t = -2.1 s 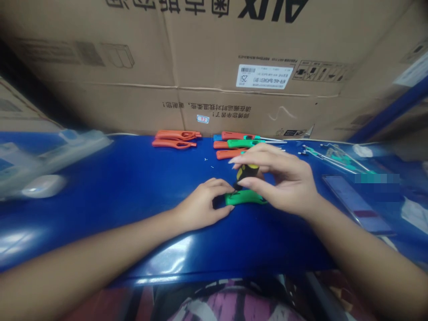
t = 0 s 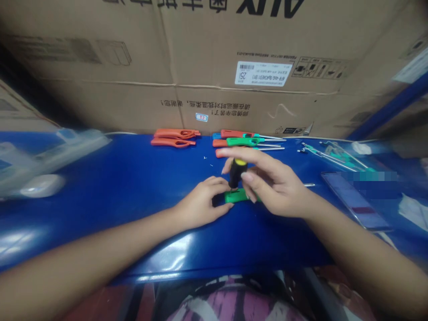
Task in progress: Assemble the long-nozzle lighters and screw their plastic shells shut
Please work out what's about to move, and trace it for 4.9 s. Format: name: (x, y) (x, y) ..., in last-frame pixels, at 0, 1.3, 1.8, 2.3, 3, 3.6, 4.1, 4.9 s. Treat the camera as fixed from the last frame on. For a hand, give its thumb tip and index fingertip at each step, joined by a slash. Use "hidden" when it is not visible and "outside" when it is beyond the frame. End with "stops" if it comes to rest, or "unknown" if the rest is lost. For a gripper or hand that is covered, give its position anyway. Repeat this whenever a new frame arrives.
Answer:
black and yellow screwdriver: (236, 173) (246, 171) (243, 173) (244, 175) (307, 139) (297, 163) (294, 155) (299, 163)
green long-nozzle lighter: (242, 195) (246, 194) (246, 194) (245, 197) (252, 192) (247, 131) (247, 134) (244, 133)
red lighter shell half: (173, 141) (173, 141) (173, 141) (173, 141) (173, 141) (173, 141) (173, 141) (198, 173)
red lighter shell half: (173, 144) (173, 144) (173, 144) (173, 144) (173, 144) (173, 144) (173, 144) (196, 178)
left hand: (232, 204)/(238, 196) (233, 205)/(240, 190) (234, 205)/(238, 193) (233, 205)/(239, 195) (234, 195)/(237, 188) (233, 135)/(233, 130) (228, 130)/(229, 124) unknown
right hand: (244, 176)/(221, 153) (243, 169)/(238, 159) (240, 174)/(229, 158) (239, 177)/(228, 167) (301, 143)/(296, 143) (300, 173)/(291, 165) (290, 170)/(288, 161) (270, 172)/(266, 168)

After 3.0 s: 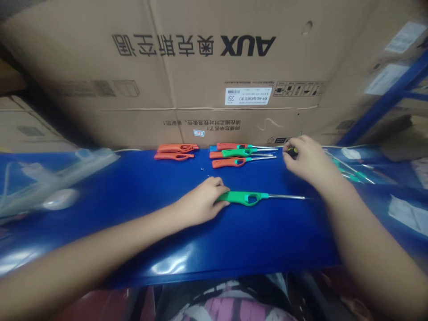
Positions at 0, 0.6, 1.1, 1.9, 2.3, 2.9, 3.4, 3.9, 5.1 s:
black and yellow screwdriver: (290, 149) (287, 170) (284, 163) (285, 167) (286, 172) stops
green long-nozzle lighter: (245, 198) (240, 143) (240, 146) (237, 145) stops
red lighter shell half: (174, 155) (174, 155) (174, 155) (188, 179) (199, 198) (225, 195) (234, 206) stops
red lighter shell half: (174, 158) (174, 158) (174, 158) (188, 181) (199, 201) (225, 188) (224, 187) (224, 191) (224, 191)
left hand: (228, 202)/(232, 195) (227, 147)/(228, 142) (223, 143)/(224, 137) unknown
right hand: (287, 152)/(283, 152) (292, 179)/(283, 172) (281, 177)/(280, 169) (261, 179)/(259, 176) (240, 204)/(232, 192) (240, 190)/(241, 192) (243, 204)/(242, 203) (243, 202)/(241, 201) (321, 161)/(323, 155)

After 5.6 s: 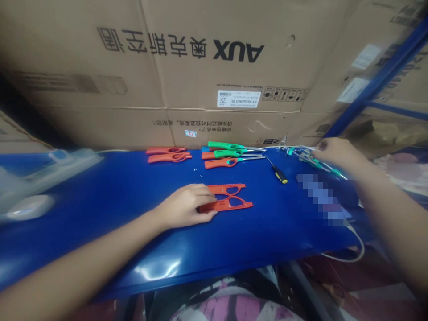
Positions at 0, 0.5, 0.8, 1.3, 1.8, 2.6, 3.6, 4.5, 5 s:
red lighter shell half: (225, 205) (220, 206) (213, 207) (216, 207) (215, 208) (216, 209) (217, 205) (214, 207) (213, 208)
metal nozzle tube with wires: (309, 149) (288, 152) (257, 169) (253, 176) (255, 180) (251, 179) (244, 194) (241, 203) (239, 203)
small teal plastic trigger: hidden (263, 155) (234, 176) (232, 173) (264, 201) (250, 168) stops
left hand: (214, 211)/(219, 206) (208, 214)/(213, 210) (206, 210)/(209, 203) (214, 200)/(213, 195) (216, 219)/(220, 203) (217, 206)/(220, 197) (218, 200)/(217, 190) (210, 201)/(214, 199) (208, 204)/(211, 203)
right hand: (312, 153)/(316, 153) (282, 155)/(294, 164) (259, 172)/(257, 175) (248, 175)/(248, 178) (250, 188)/(260, 193) (252, 175)/(252, 187) (246, 195)/(243, 194) (243, 204)/(241, 206) (243, 204)/(245, 207)

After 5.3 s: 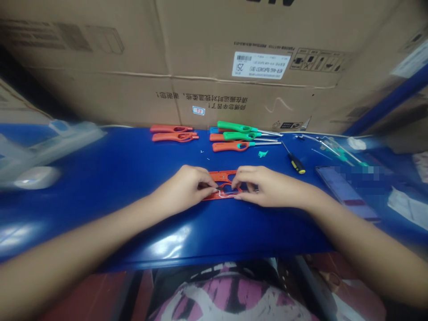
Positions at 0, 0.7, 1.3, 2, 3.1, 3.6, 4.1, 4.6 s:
metal nozzle tube with wires: (241, 193) (233, 196) (233, 196) (234, 195) stops
left hand: (215, 189)/(218, 191) (217, 187)/(220, 191) (217, 188)/(220, 193) (214, 195)/(213, 194) (218, 189)/(214, 190) (218, 195)/(220, 192) (220, 197)/(228, 201) (219, 199)/(226, 198)

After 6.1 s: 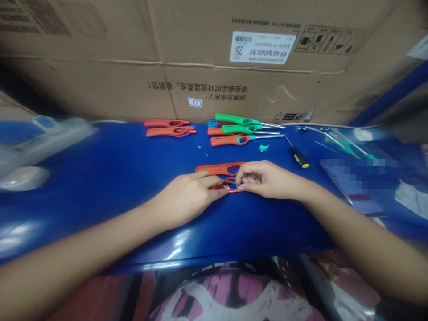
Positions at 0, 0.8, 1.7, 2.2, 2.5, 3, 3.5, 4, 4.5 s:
metal nozzle tube with wires: (237, 190) (238, 191) (263, 187) (263, 187) (263, 187) hidden hidden hidden hidden
small teal plastic trigger: (263, 148) (263, 148) (262, 151) (257, 152) (243, 175) (236, 185) (234, 187) stops
left hand: (216, 197)/(227, 193) (219, 192)/(234, 194) (223, 193)/(230, 188) (221, 192)/(226, 187) stops
right hand: (238, 190)/(238, 188) (239, 190)/(241, 190) (254, 158)/(249, 158) (264, 156)/(265, 157) (251, 179)/(252, 179) (248, 182)/(246, 187) (244, 189)/(246, 193) (244, 187)/(245, 192) (249, 192)/(246, 192)

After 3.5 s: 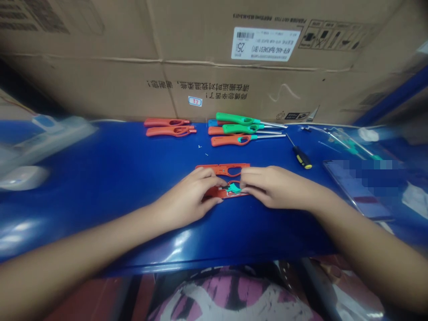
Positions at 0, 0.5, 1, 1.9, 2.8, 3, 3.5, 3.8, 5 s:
left hand: (220, 198)/(228, 187) (219, 199)/(228, 188) (219, 198)/(226, 188) (220, 198)/(225, 188) (220, 198)/(227, 188) (219, 198)/(227, 189) (220, 198)/(228, 190) (219, 198)/(228, 197) (219, 199)/(225, 188)
right hand: (245, 190)/(247, 194) (245, 189)/(246, 193) (250, 193)/(247, 194) (243, 190)/(246, 193) (239, 191)/(241, 195) (241, 191)/(243, 195) (241, 191)/(243, 194) (243, 191)/(244, 194) (235, 190)/(238, 192)

